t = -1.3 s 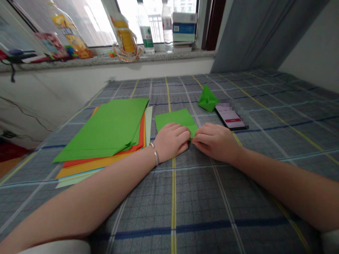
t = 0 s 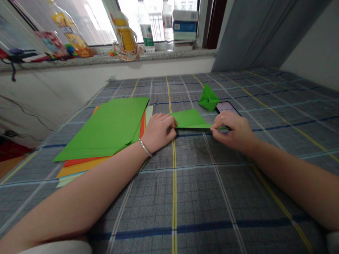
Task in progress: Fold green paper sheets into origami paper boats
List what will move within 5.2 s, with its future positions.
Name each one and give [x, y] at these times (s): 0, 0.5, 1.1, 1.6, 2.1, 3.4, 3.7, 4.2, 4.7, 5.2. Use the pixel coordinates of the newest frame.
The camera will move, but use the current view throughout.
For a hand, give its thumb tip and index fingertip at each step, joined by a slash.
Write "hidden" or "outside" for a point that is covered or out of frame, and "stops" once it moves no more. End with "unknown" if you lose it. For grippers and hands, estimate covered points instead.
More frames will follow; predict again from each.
green paper sheet with folded corners: [188, 119] [188, 120] [189, 123] [187, 121] [187, 121] [187, 117] [187, 122] [191, 132] [194, 134] [193, 134]
left hand: [173, 130]/[174, 129] [171, 130]/[172, 130] [184, 135]/[187, 132] [181, 138]/[185, 132] [174, 130]/[179, 125] [181, 120]/[183, 128] [169, 114]/[173, 118] [168, 123]/[169, 112] [191, 145]/[194, 132] [189, 144]/[189, 128]
right hand: [213, 129]/[216, 134] [215, 130]/[218, 134] [209, 138]/[209, 140] [209, 139]/[209, 141] [203, 137]/[203, 119] [204, 125]/[201, 119] [204, 129]/[200, 126] [206, 136]/[208, 133] [205, 138]/[203, 130] [206, 138]/[209, 114]

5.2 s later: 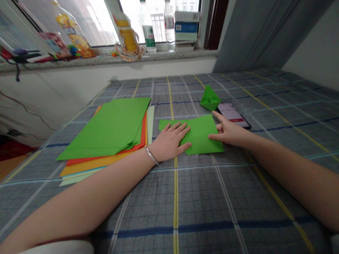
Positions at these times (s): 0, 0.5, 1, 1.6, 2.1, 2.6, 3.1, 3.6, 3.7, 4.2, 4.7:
left hand: [191, 144]/[190, 128] [191, 143]/[192, 132] [191, 137]/[191, 124] [191, 147]/[192, 127] [186, 145]/[191, 133] [187, 157]/[193, 133] [186, 146]/[196, 135] [186, 155]/[196, 135] [185, 156]/[196, 135] [181, 149]/[192, 130] [189, 149]/[190, 128]
right hand: [208, 138]/[210, 114] [208, 140]/[208, 118] [208, 142]/[206, 120] [208, 144]/[203, 134] [220, 137]/[211, 136] [213, 138]/[208, 138] [208, 140]/[210, 144] [204, 139]/[212, 143] [203, 139]/[212, 143] [201, 138]/[207, 141] [199, 138]/[205, 140]

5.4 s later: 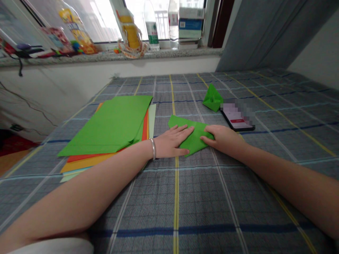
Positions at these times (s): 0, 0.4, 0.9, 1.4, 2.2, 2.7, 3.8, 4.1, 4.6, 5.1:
left hand: [188, 152]/[193, 129] [189, 156]/[192, 128] [188, 155]/[193, 134] [193, 148]/[194, 136] [193, 148]/[196, 138] stops
right hand: [201, 137]/[206, 138] [202, 137]/[205, 135] [202, 138]/[198, 134] [200, 139]/[196, 134] [197, 145]/[197, 135] [196, 148]/[198, 136] [205, 144]/[212, 123] [210, 142]/[217, 122] [219, 139]/[222, 119] [224, 136]/[220, 115]

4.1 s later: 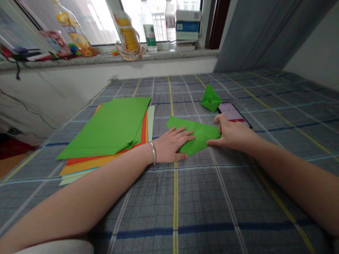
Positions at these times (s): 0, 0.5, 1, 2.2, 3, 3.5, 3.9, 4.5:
green paper sheet with folded corners: [197, 135] [198, 135] [197, 135] [192, 130] [193, 128] [192, 127] [190, 123] [192, 116]
left hand: [186, 157]/[194, 139] [186, 156]/[193, 139] [185, 157]/[194, 139] [192, 148]/[188, 146] [192, 144]/[191, 146] [185, 132]/[184, 136] [179, 125]/[177, 128] [172, 116]/[170, 120]
right hand: [208, 142]/[215, 123] [217, 139]/[220, 119] [222, 136]/[217, 115] [200, 145]/[200, 146] [199, 144]/[199, 147] [207, 135]/[208, 138] [213, 132]/[214, 134] [223, 120]/[223, 120]

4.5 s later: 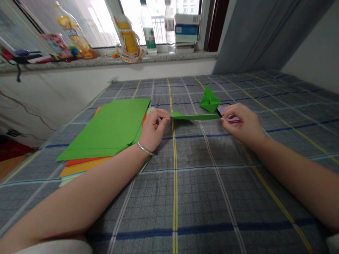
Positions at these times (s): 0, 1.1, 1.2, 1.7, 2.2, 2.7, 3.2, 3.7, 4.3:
green paper sheet with folded corners: [191, 117] [192, 125] [192, 125] [191, 127] [192, 127] [192, 127] [190, 124] [188, 123] [190, 133]
left hand: [171, 118]/[169, 121] [192, 141]/[188, 142] [190, 140]/[187, 141] [181, 141]/[179, 141] [178, 142]/[177, 141] [182, 143]/[180, 140] [179, 133]/[176, 136] [178, 131]/[174, 133] [179, 142]/[186, 136]
right hand: [221, 121]/[222, 121] [197, 142]/[200, 146] [197, 142]/[200, 145] [197, 142]/[201, 145] [198, 142]/[202, 146] [199, 141]/[202, 144] [205, 136]/[207, 136] [215, 129]/[217, 130] [207, 139]/[206, 138]

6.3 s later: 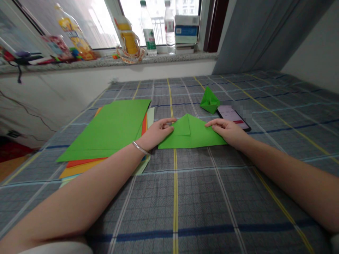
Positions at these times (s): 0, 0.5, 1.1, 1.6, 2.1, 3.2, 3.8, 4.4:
right hand: [212, 127]/[205, 128] [212, 133]/[206, 134] [211, 133]/[206, 132] [201, 154]/[193, 133] [202, 152]/[196, 140] [207, 148]/[207, 147] [208, 142]/[206, 143] [206, 139]/[209, 140]

